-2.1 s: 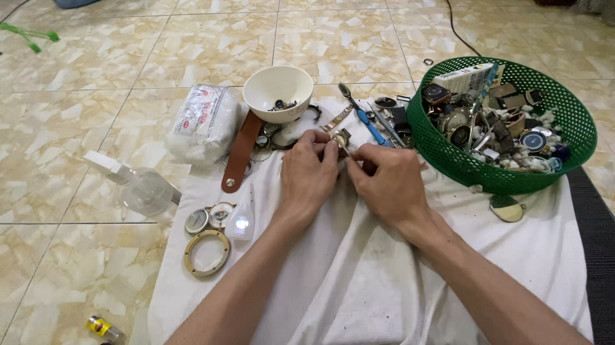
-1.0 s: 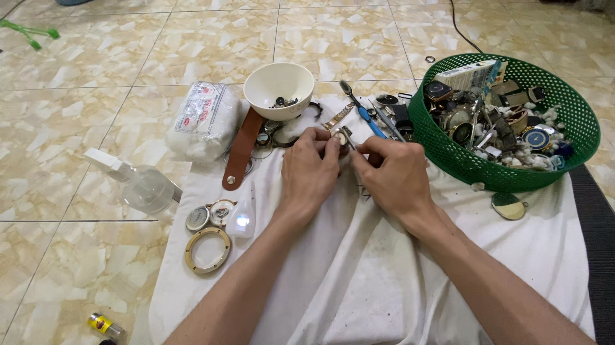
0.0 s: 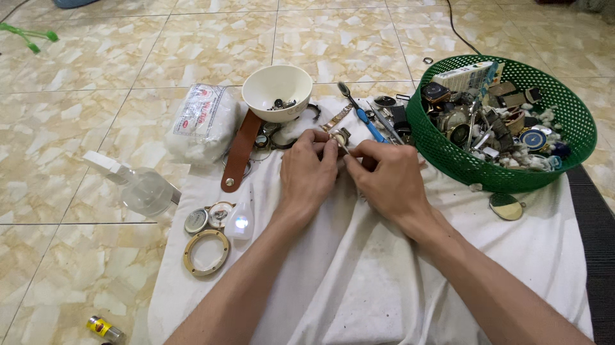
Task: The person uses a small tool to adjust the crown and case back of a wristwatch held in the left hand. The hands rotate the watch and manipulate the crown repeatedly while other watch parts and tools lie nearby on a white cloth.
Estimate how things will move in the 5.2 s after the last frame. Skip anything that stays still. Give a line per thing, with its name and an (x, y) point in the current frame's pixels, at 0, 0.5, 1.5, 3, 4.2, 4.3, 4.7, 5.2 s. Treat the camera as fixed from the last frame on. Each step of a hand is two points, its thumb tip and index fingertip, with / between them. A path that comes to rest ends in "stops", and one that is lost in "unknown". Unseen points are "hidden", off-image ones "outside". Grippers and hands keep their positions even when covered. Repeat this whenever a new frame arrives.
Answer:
slim metal tool: (348, 151) (351, 148) (349, 147) (346, 147) (352, 142) (354, 140) (350, 143) (349, 144)
left hand: (331, 141)/(330, 142) (331, 140)/(330, 141) (333, 139)/(335, 142) (333, 142)/(333, 143) (347, 147)/(333, 135) (342, 143)/(333, 134) (333, 142)/(331, 129) (333, 141)/(331, 129)
right hand: (345, 154)/(347, 159) (355, 146)/(351, 151) (354, 147)/(350, 152) (348, 151)/(348, 154) (358, 146)/(354, 150) (359, 144)/(356, 149) (358, 148)/(354, 150) (356, 149)/(353, 149)

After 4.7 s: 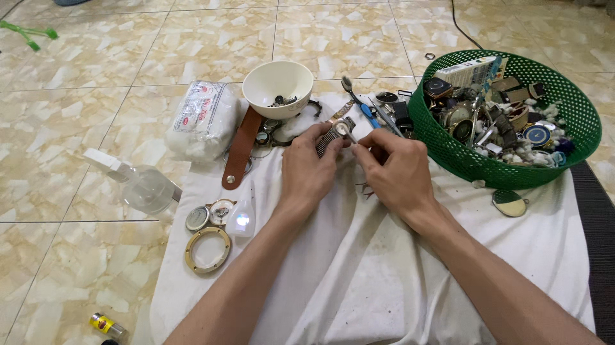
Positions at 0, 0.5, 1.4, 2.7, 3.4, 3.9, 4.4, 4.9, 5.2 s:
metal-band wristwatch: (340, 128) (340, 129) (337, 127) (336, 126) (335, 127) (334, 118) (347, 129) (361, 140) (359, 132)
slim metal tool: (352, 139) (350, 141) (356, 134) (365, 132) (363, 133) (380, 129) (394, 120) (401, 118) (400, 119)
left hand: (335, 138)/(333, 125) (334, 137)/(332, 126) (335, 136)/(331, 123) (332, 132)/(333, 122) (329, 132)/(330, 122) (349, 125)/(338, 122) (336, 113)/(341, 120) (352, 135)/(352, 130) (368, 144)/(364, 127)
right hand: (359, 145)/(356, 147) (357, 145)/(354, 146) (363, 141)/(362, 141) (377, 135)/(367, 128) (374, 134)/(366, 130) (380, 129)/(378, 128) (390, 133)/(389, 126) (394, 125)/(389, 118) (397, 125)/(392, 122)

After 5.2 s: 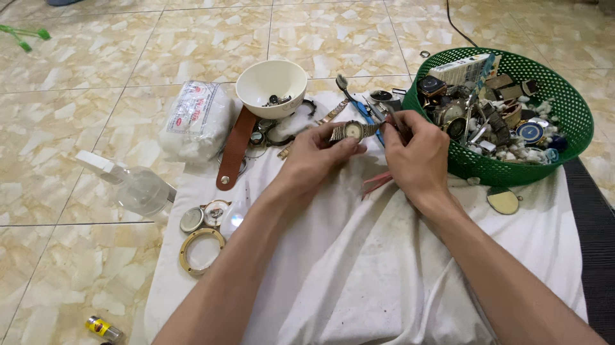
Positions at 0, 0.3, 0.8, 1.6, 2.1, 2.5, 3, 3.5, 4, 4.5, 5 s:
metal-band wristwatch: (353, 131) (347, 125) (338, 127) (333, 131) stops
slim metal tool: (393, 118) (380, 121) (366, 128) (354, 137) (353, 138) (352, 137) (353, 136) (356, 134) (353, 133) stops
left hand: (361, 143)/(358, 126) (351, 129)/(350, 130) (343, 121)/(336, 131) (335, 137)/(339, 116) (335, 137)/(339, 114) (335, 136)/(337, 115) (334, 135)/(336, 113) (341, 134)/(344, 128) (344, 131)/(342, 132) stops
right hand: (390, 125)/(385, 121) (379, 135)/(380, 125) (371, 129)/(366, 124) (363, 139)/(358, 132) (360, 141)/(357, 135) (361, 139)/(358, 137) (361, 139)/(359, 137) (358, 136)/(355, 130) (361, 137)/(354, 132) stops

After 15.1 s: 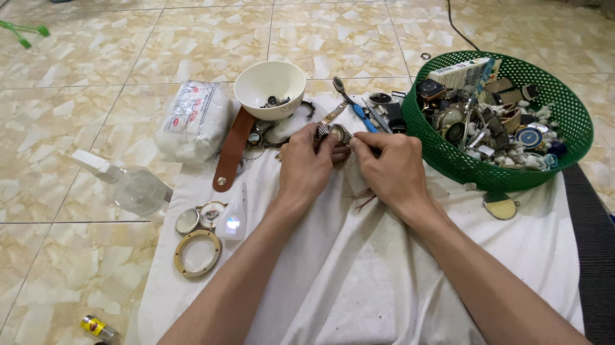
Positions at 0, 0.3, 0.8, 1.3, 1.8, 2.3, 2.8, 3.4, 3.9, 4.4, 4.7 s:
slim metal tool: (352, 135) (350, 136) (349, 136) (349, 135) (349, 134) (347, 135) (349, 132) (350, 130) (349, 131) (356, 130) (370, 125)
left hand: (342, 134)/(340, 139) (342, 136)/(341, 140) (342, 136)/(340, 138) (341, 134)/(338, 135) (328, 124)/(338, 125) (339, 136)/(334, 133) (338, 131)/(329, 133) (338, 131)/(329, 132) (336, 131)/(330, 133) (338, 132)/(332, 133) (349, 123)/(343, 131)

